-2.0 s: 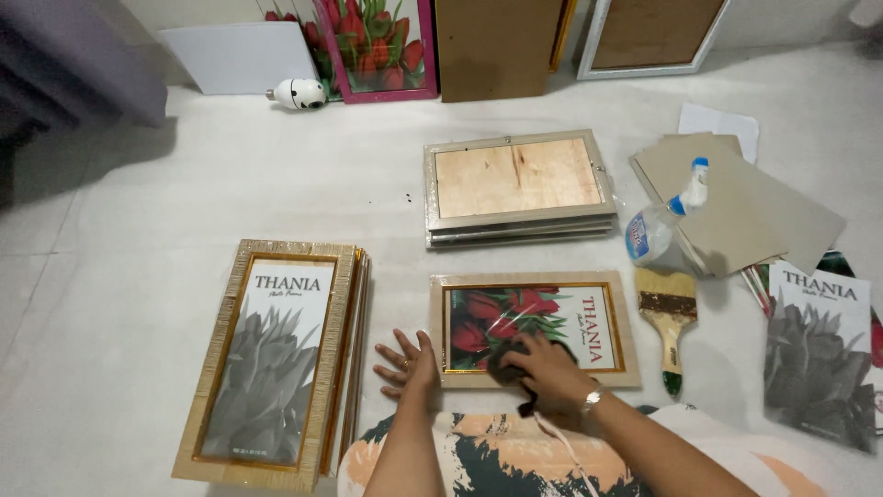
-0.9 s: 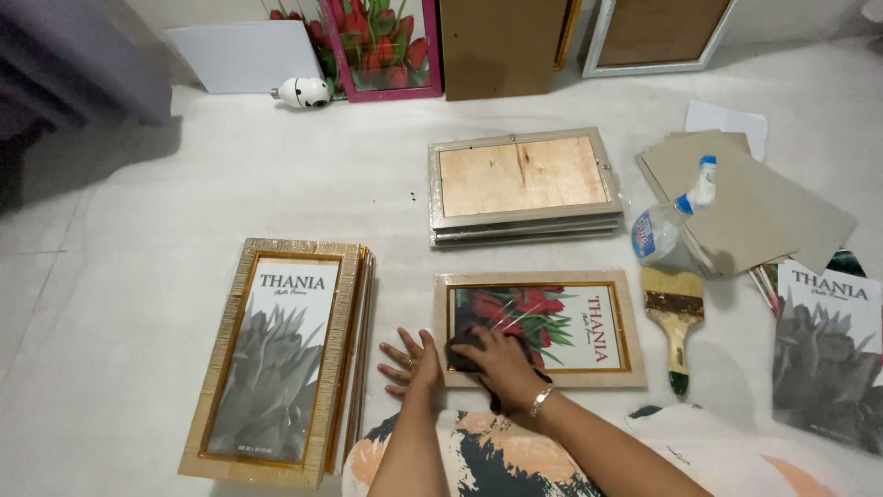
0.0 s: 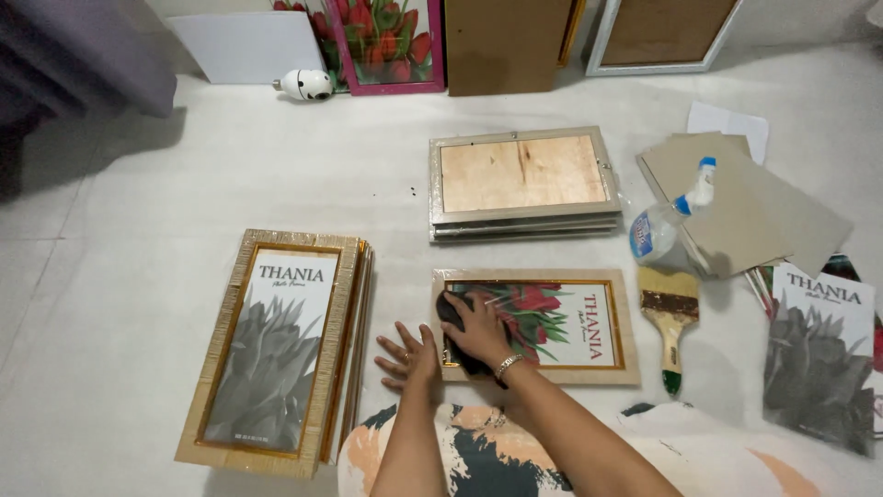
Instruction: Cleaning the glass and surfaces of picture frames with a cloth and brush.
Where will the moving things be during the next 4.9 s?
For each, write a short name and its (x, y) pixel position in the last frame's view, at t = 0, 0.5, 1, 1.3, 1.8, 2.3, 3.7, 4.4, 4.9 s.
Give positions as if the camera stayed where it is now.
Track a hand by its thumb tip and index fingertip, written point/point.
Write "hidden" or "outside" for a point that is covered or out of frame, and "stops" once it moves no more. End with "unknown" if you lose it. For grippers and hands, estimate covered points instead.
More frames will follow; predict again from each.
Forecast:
dark cleaning cloth: (462, 326) (475, 328) (538, 338) (450, 350) (593, 349) (461, 331) (484, 306) (582, 308) (468, 313)
left hand: (424, 325)/(396, 327) (475, 312)/(439, 300) (550, 363)/(549, 324) (457, 364)/(459, 330) (617, 364)/(629, 344) (475, 341)/(472, 309) (505, 313)/(491, 276) (589, 296)/(600, 281) (461, 301)/(464, 281)
right hand: (442, 325)/(446, 294) (609, 369)/(608, 353) (604, 345)/(604, 334) (610, 334)/(606, 327) (638, 316)/(633, 310) (620, 326)/(630, 314) (624, 314)/(622, 311) (628, 322)/(628, 315) (628, 321)/(627, 314)

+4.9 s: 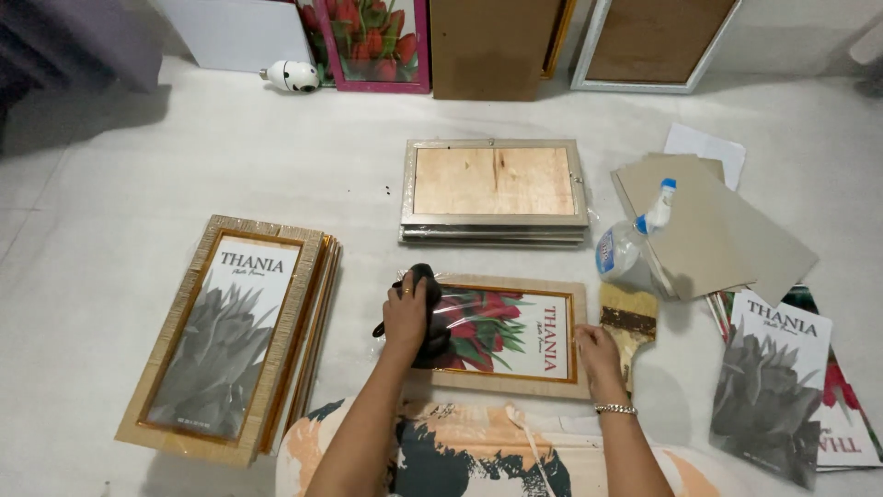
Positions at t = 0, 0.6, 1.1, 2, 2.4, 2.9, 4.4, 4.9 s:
dark cleaning cloth: (425, 312) (418, 330) (441, 344) (492, 355) (498, 309) (521, 369) (542, 375) (555, 314)
left hand: (419, 300)/(425, 281) (427, 327)/(425, 294) (453, 350)/(455, 313) (499, 369)/(515, 334) (510, 302)/(515, 269) (532, 374)/(548, 350) (554, 375)/(569, 358) (563, 301)/(570, 275)
right hand: (577, 332)/(578, 326) (568, 335)/(570, 328) (563, 336)/(563, 331) (567, 338)/(575, 328) (564, 338)/(572, 328) (577, 327)/(583, 325) (592, 321)/(584, 328) (604, 319)/(593, 322)

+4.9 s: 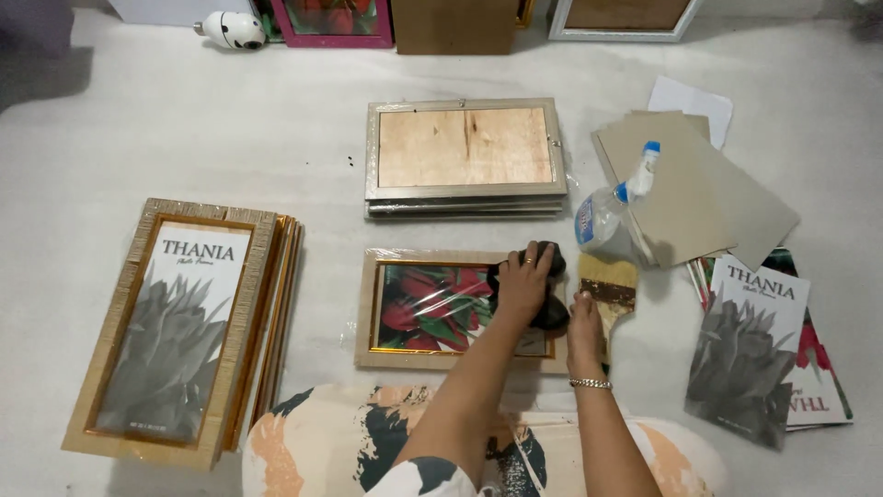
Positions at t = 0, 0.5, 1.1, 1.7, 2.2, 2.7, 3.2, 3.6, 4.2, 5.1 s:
dark cleaning cloth: (535, 287) (533, 354) (413, 289) (541, 323) (402, 304) (529, 335) (407, 341) (446, 344) (476, 335) (521, 319)
left hand: (544, 273)/(551, 246) (546, 348)/(561, 333) (413, 280)/(399, 251) (551, 316)/(557, 290) (404, 307)/(387, 276) (539, 331)/(541, 301) (414, 351)/(428, 323) (461, 348)/(477, 332) (485, 347)/(500, 327) (531, 319)/(546, 304)

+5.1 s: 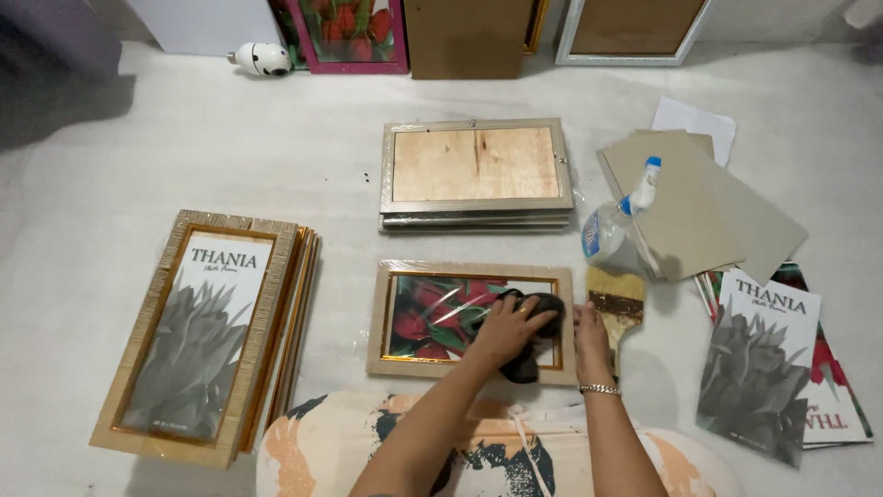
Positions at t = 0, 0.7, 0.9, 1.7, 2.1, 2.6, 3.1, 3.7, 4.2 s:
dark cleaning cloth: (527, 329) (503, 313) (540, 316) (443, 292) (551, 308) (422, 305) (526, 337) (413, 340) (521, 349)
left hand: (537, 328)/(551, 313) (511, 305)/(522, 288) (547, 305)/(561, 287) (454, 284)/(436, 260) (564, 301)/(572, 277) (414, 300)/(423, 275) (532, 331)/(541, 309) (418, 341)/(425, 308) (539, 354)/(553, 338)
right hand: (589, 299)/(573, 307) (581, 303)/(570, 307) (582, 304)/(573, 309) (575, 304)/(564, 307) (597, 307)/(592, 313) (589, 304)/(579, 312) (590, 302)/(580, 306) stops

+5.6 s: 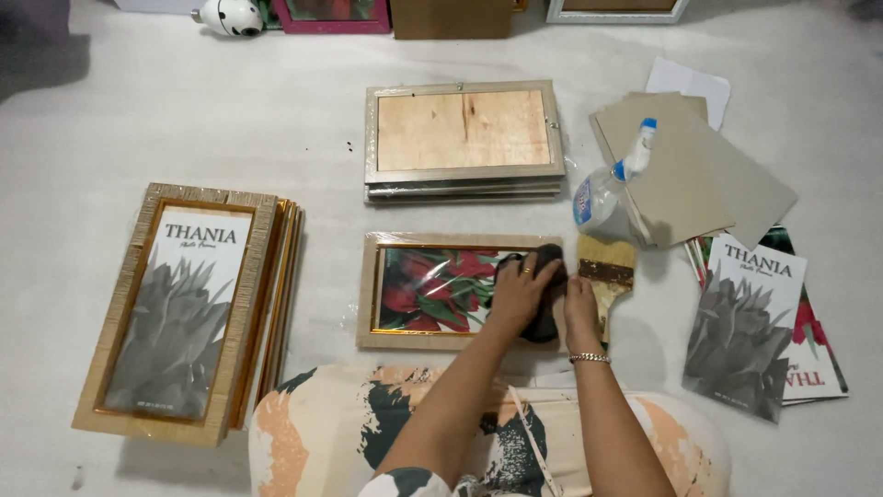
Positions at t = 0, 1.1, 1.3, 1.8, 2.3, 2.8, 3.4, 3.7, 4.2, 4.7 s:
dark cleaning cloth: (535, 287) (531, 314) (533, 316) (642, 325) stops
beige picture frame with red tulip print: (462, 290) (467, 284) (467, 284) (471, 279) (470, 285) (473, 269) (483, 268) (478, 274) (472, 284) (471, 287)
left hand: (542, 281)/(559, 262) (526, 275)/(519, 260) (475, 275)/(482, 263) (382, 286)/(360, 273) (391, 288)/(367, 269) (355, 281)/(351, 259) (351, 272)/(349, 258) (360, 277)/(363, 265) (373, 294)/(370, 288) (382, 299)/(370, 292)
right hand: (574, 271)/(572, 276) (533, 294)/(552, 284) (530, 320)/(542, 289) (617, 293)/(640, 267) (547, 285)/(567, 265) (583, 266)/(596, 257) (645, 261)/(617, 255) (586, 277)/(593, 259) (555, 288)/(568, 285) (557, 290)/(573, 291)

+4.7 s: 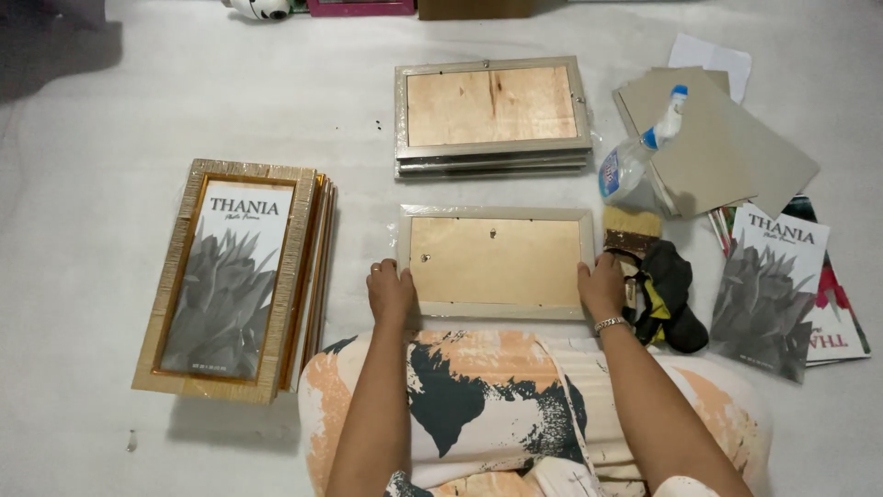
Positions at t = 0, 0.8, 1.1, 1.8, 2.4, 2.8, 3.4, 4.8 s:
left hand: (408, 272)/(396, 267) (435, 276)/(426, 264) (451, 291)/(442, 285) (463, 305)/(460, 303) (428, 271)/(400, 255) (425, 270)/(399, 255) (419, 261)/(401, 257) (412, 274)/(401, 269)
right hand: (580, 265)/(595, 266) (538, 301)/(537, 339) (544, 294)/(535, 325) (550, 267)/(556, 282) (531, 219)/(535, 209) (486, 215)/(493, 205) (455, 220)/(466, 213) (434, 259)/(439, 258)

